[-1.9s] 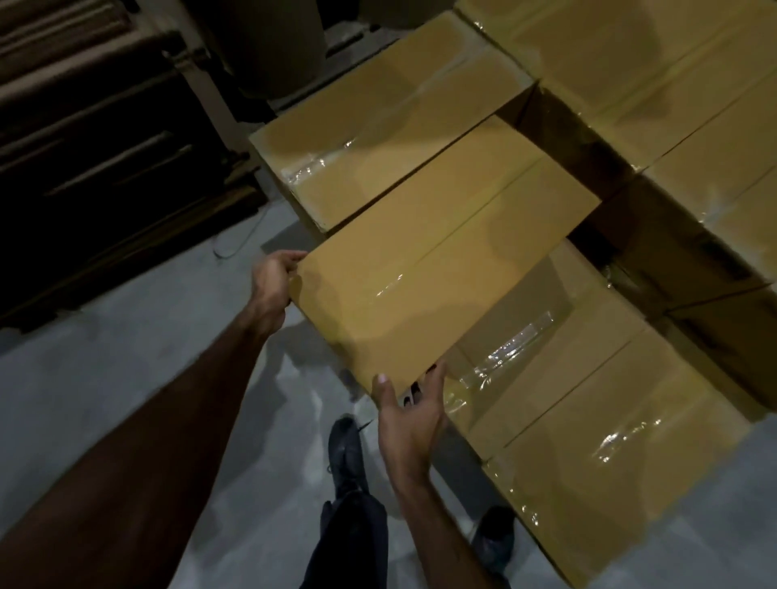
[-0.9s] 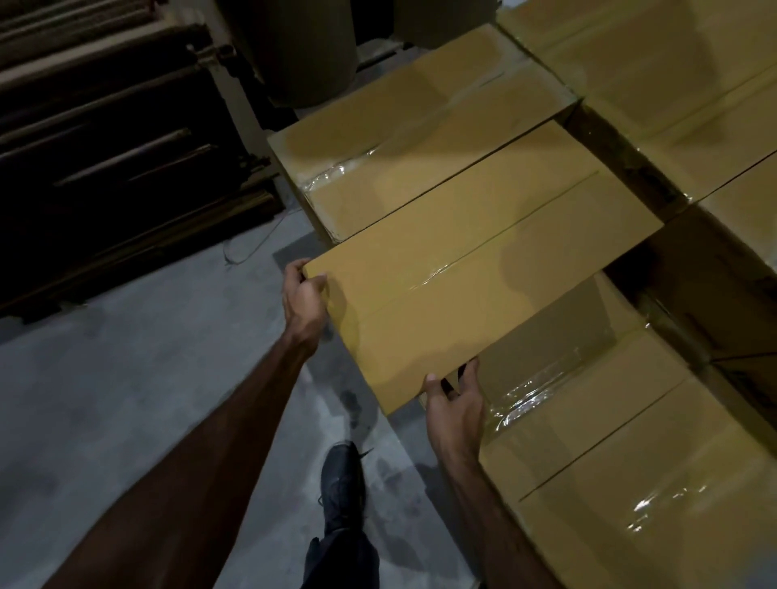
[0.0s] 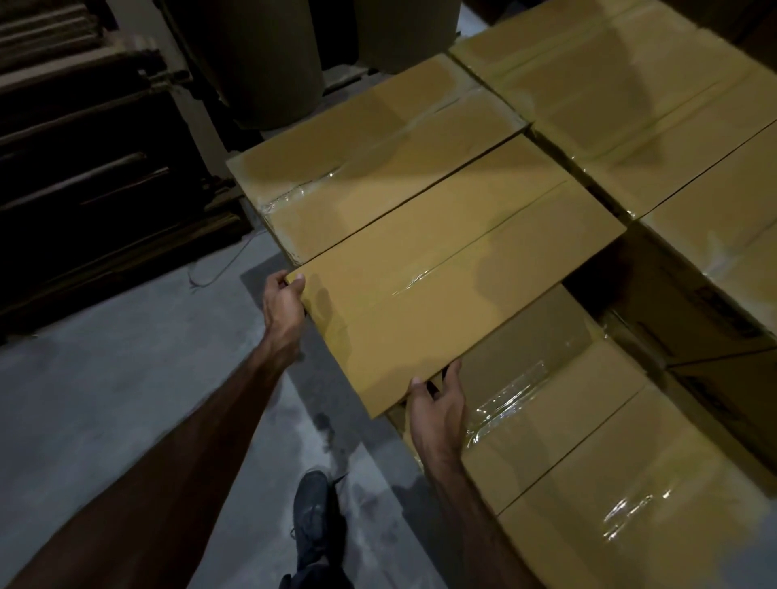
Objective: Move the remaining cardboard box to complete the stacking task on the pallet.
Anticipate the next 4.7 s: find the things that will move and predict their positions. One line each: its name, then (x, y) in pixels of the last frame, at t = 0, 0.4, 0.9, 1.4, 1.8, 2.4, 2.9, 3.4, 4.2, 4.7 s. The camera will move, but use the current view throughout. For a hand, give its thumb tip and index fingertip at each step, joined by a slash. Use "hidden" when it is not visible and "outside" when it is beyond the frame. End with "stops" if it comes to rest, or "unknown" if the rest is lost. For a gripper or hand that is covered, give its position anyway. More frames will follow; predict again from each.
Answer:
taped brown cardboard box: (452, 270) (450, 269) (461, 273) (458, 267) (451, 268) (460, 269) (460, 259) stops
left hand: (296, 274)/(290, 274) (308, 279)/(291, 274) (351, 328)/(327, 314) (350, 317)/(321, 311) (354, 319)/(319, 317) (362, 309)/(323, 310) (363, 306)/(324, 306) (364, 308)/(321, 309) (363, 306)/(326, 307) (357, 286)/(318, 290)
right hand: (412, 376)/(459, 355) (417, 377)/(460, 353) (521, 321)/(546, 292) (563, 207)/(584, 193) (557, 210)/(576, 200) (563, 209)/(588, 188) (558, 195)/(581, 185) (600, 218)/(602, 208) (622, 226)/(606, 205) (611, 229)/(603, 212)

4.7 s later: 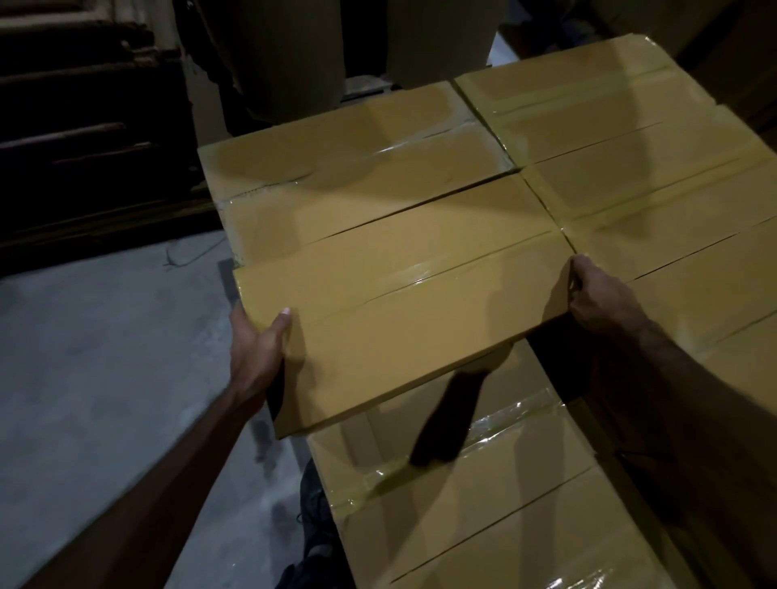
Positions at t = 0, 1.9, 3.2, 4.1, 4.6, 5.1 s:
taped brown cardboard box: (407, 295) (419, 313) (418, 293) (394, 300) (370, 305) (390, 299)
left hand: (287, 304)/(252, 299) (298, 414)/(288, 395) (282, 391)/(303, 401) (294, 421)/(312, 410) unknown
right hand: (575, 296)/(570, 275) (562, 370)/(576, 336) (411, 385)/(403, 386) (257, 396)/(261, 334) (242, 360)/(245, 310) (250, 358)/(248, 310)

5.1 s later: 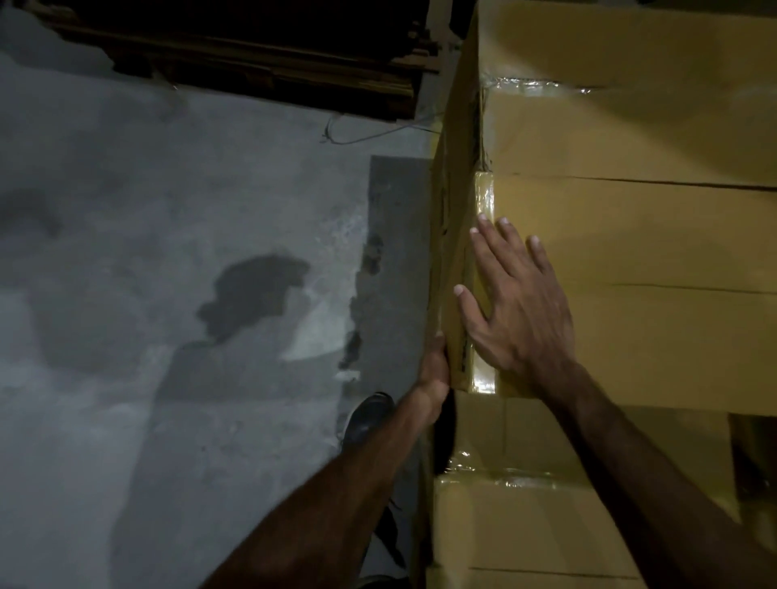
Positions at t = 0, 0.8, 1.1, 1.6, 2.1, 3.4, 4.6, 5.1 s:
taped brown cardboard box: (631, 289) (672, 317) stops
right hand: (465, 284)/(485, 226) outside unknown

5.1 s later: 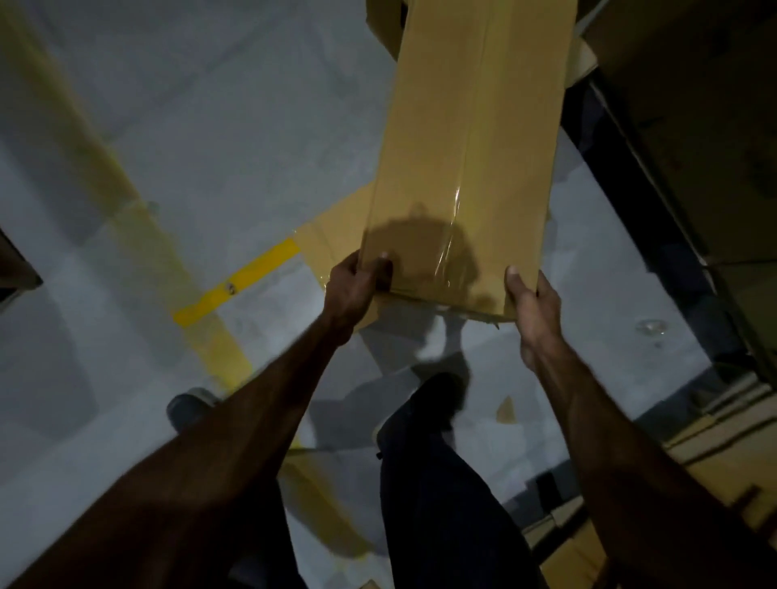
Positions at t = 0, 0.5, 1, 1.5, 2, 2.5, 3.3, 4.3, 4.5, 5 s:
taped brown Crompton cardboard box: (471, 146) (336, 269) outside hidden hidden hidden outside outside outside outside
left hand: (385, 252)/(387, 261) outside unknown
right hand: (508, 270)/(511, 263) (206, 46)/(367, 176) unknown

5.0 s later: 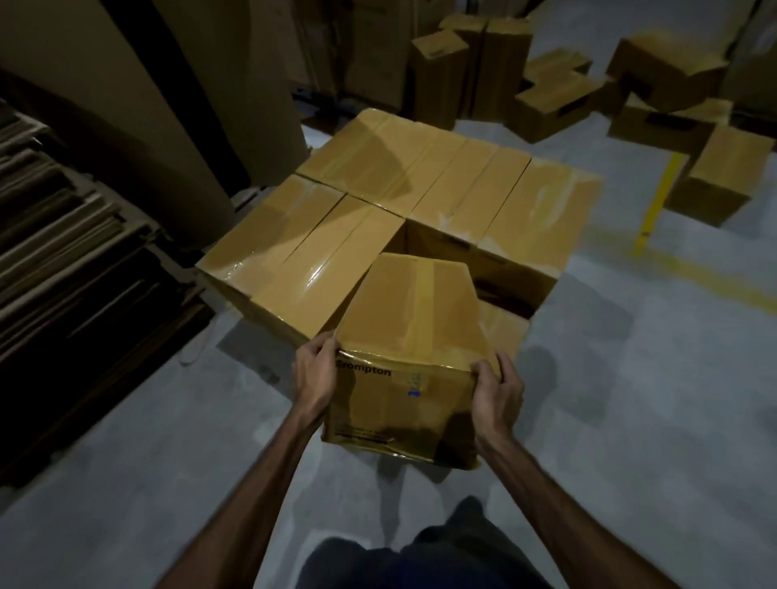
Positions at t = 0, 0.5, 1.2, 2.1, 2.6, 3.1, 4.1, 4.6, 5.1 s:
taped brown Crompton cardboard box: (407, 352) (389, 302) (387, 308) (388, 304) stops
left hand: (335, 337)/(345, 334) (317, 319)/(326, 308) (320, 346)/(331, 335) (321, 348)/(321, 334) (330, 348)/(319, 334) (325, 347)/(301, 340) (330, 352)/(316, 335) (329, 349)/(310, 335) (329, 350)/(303, 339)
right hand: (481, 362)/(491, 350) (415, 362)/(434, 347) (386, 396)/(401, 372) (389, 380)/(408, 366) (389, 383)/(400, 361) (389, 379)/(409, 366) stops

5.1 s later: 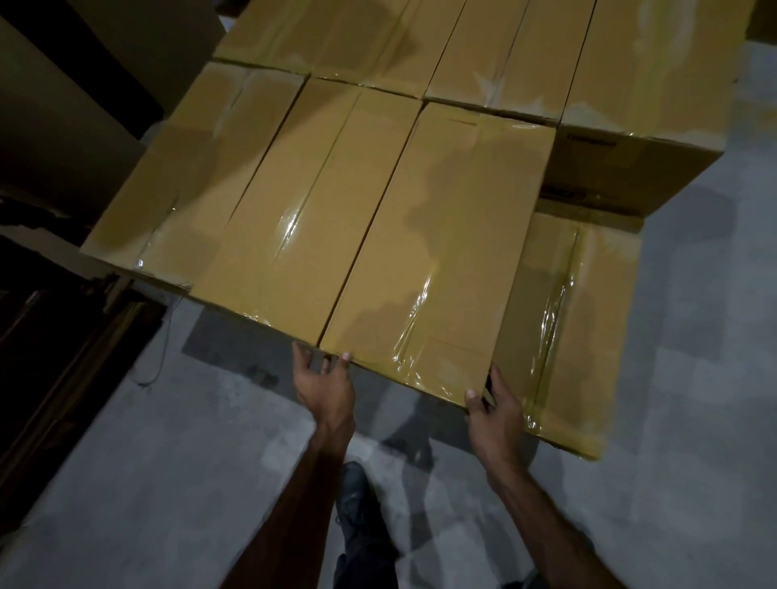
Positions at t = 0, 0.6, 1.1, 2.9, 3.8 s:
taped brown Crompton cardboard box: (439, 249) (448, 248) (434, 256) (425, 269) (453, 249)
left hand: (350, 356)/(299, 345) (414, 388)/(430, 379) (380, 377)/(408, 360) (470, 404)/(467, 392) (466, 404)/(462, 407)
right hand: (467, 391)/(487, 361) (458, 410)/(438, 353) (435, 408)/(412, 353) (433, 385)/(413, 349) (525, 438)/(506, 410)

